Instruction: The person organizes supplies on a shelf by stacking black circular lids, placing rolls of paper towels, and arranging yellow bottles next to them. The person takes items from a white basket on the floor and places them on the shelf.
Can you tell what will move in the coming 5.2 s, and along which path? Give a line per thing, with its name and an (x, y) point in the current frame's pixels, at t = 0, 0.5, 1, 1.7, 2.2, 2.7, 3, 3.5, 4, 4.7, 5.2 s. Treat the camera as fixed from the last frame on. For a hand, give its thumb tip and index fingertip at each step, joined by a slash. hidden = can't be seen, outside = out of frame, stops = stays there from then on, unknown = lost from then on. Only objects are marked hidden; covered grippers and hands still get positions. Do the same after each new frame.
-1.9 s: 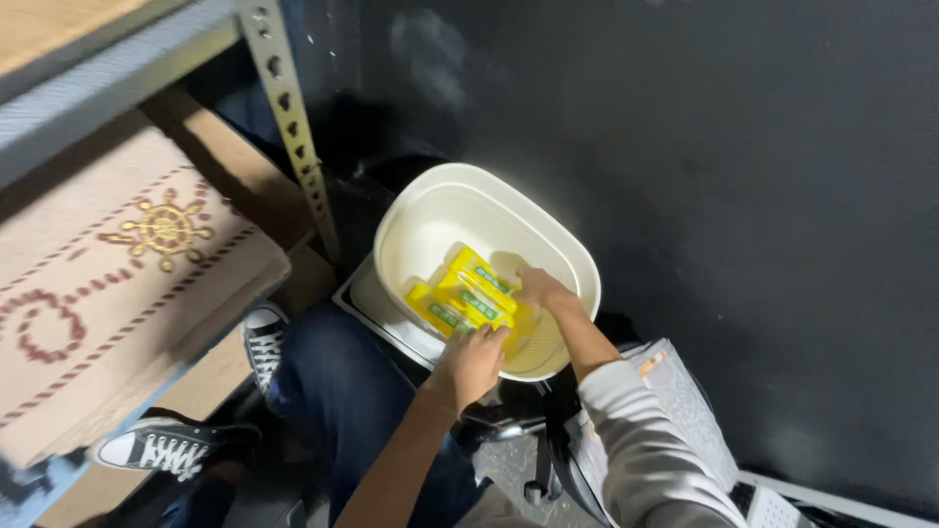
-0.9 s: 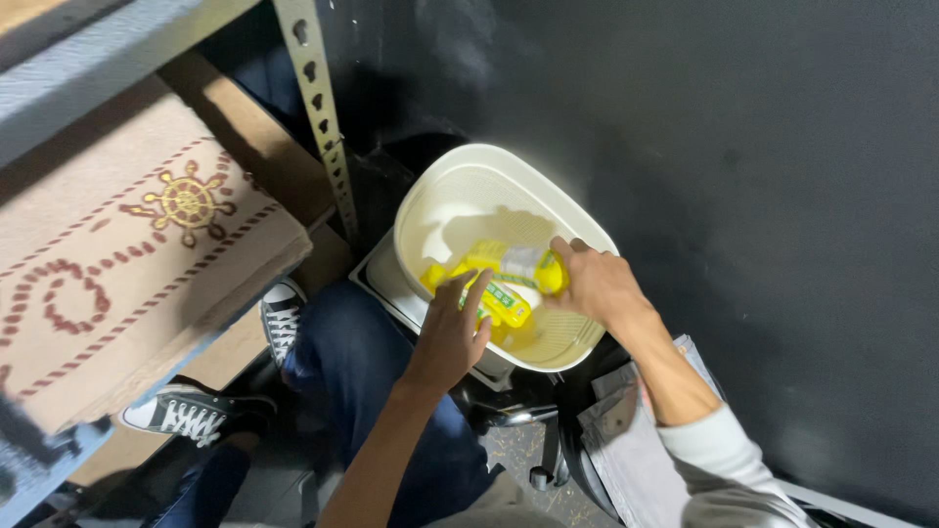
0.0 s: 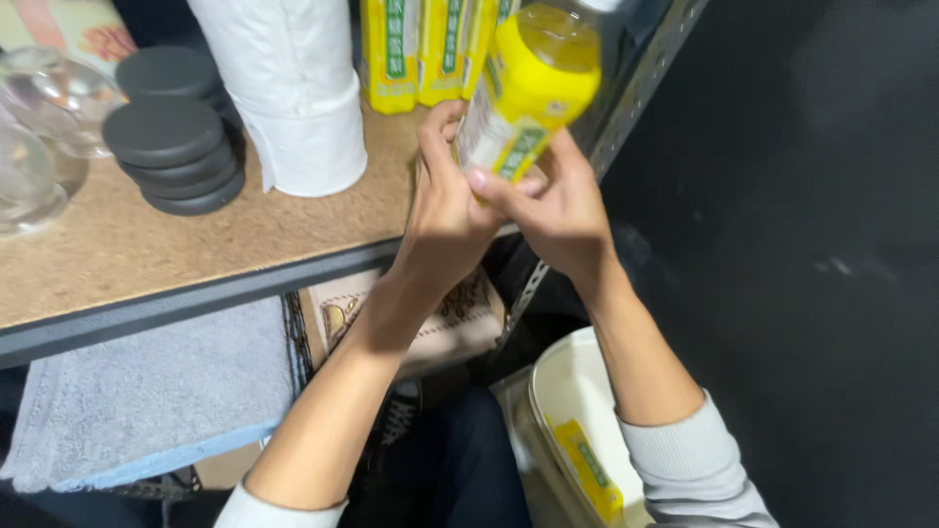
yellow drink bottle: (525, 97) (441, 33) (505, 29) (508, 19) (500, 15) (500, 5) (506, 89) stops
yellow drink bottle: (590, 469) (590, 469) (590, 469) (590, 469) (590, 469) (590, 469) (590, 469) (590, 469) (583, 450) (618, 402) (530, 262)
left hand: (531, 185)/(459, 109) (447, 164)/(414, 81) (490, 151)/(474, 118) (492, 139)/(477, 91) (484, 129)/(470, 91) (490, 130)/(473, 92) (501, 139)/(452, 104) (568, 363)/(577, 352) (593, 497)/(598, 488) (572, 437)/(580, 379) (525, 321)/(484, 241)
right hand: (476, 176)/(497, 116) (409, 98)/(456, 49) (488, 99)/(533, 50) (453, 108)/(488, 78) (453, 106)/(477, 77) (453, 103)/(497, 64) (461, 144)/(548, 72) (584, 360)/(594, 356) (590, 509)/(600, 472) (638, 445)/(646, 406) (559, 308)/(622, 176)

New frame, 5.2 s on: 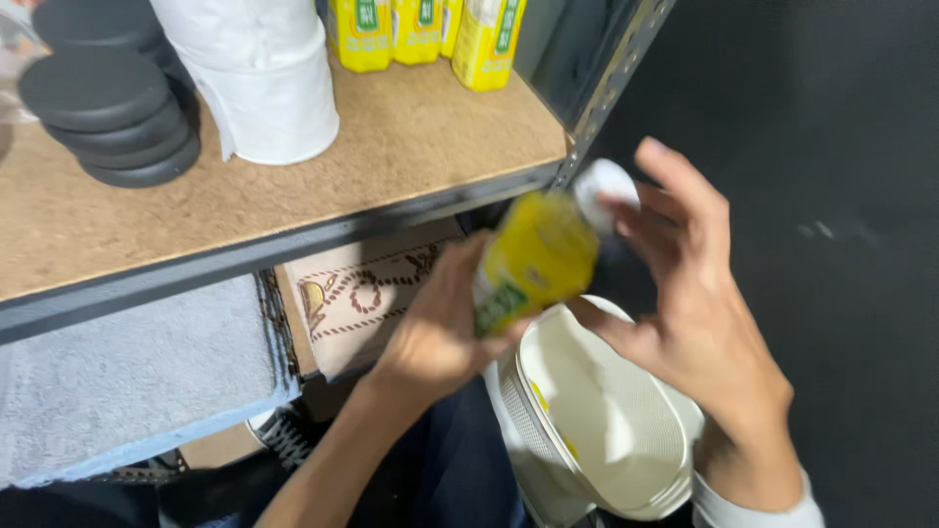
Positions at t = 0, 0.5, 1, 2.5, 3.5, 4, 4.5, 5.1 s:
yellow drink bottle: (489, 41) (489, 41) outside outside stops
yellow drink bottle: (536, 261) outside outside outside stops
yellow drink bottle: (543, 400) hidden hidden hidden (558, 418) (588, 392) (563, 334) (411, 25)
left hand: (530, 322)/(483, 236) (472, 54)/(406, 5) (456, 60)/outside (423, 113)/(396, 78) (580, 478)/(586, 489) (566, 453)/(581, 443) (551, 355)/(558, 312) (452, 109)/(362, 47)
right hand: (570, 311)/(642, 171) (500, 60)/(550, 24) (452, 74)/(501, 23) (467, 114)/(528, 43) (553, 459)/(557, 447) (591, 442)/(598, 410) (602, 383)/(587, 317) (509, 132)/(555, 33)

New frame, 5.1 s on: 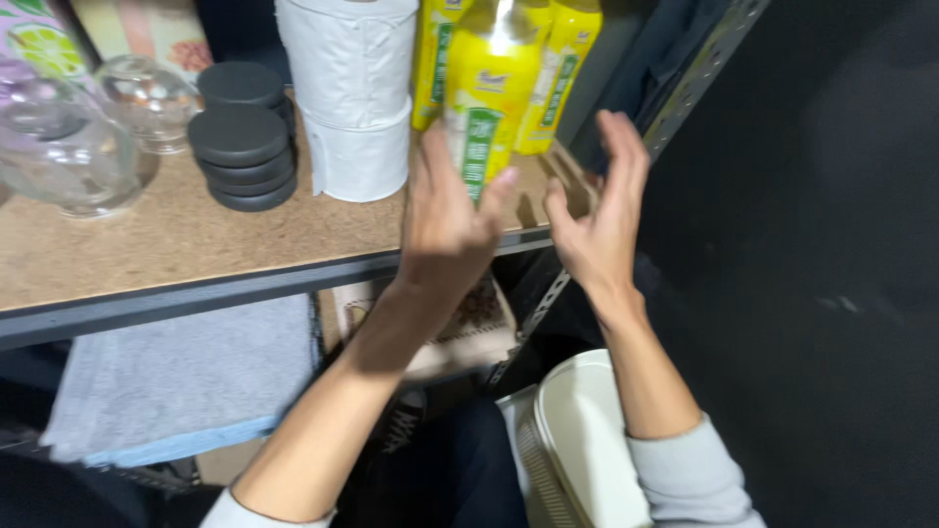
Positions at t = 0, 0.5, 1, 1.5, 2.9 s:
yellow drink bottle: (489, 100) (459, 75) stops
left hand: (512, 166)/(445, 113) (483, 133)/(418, 85) (481, 117)/(416, 81) (476, 114)/(413, 89) (477, 138)/(419, 100)
right hand: (555, 188)/(603, 113) (539, 143)/(589, 107) (522, 154)/(537, 110) (518, 155)/(548, 120) (507, 140)/(546, 120)

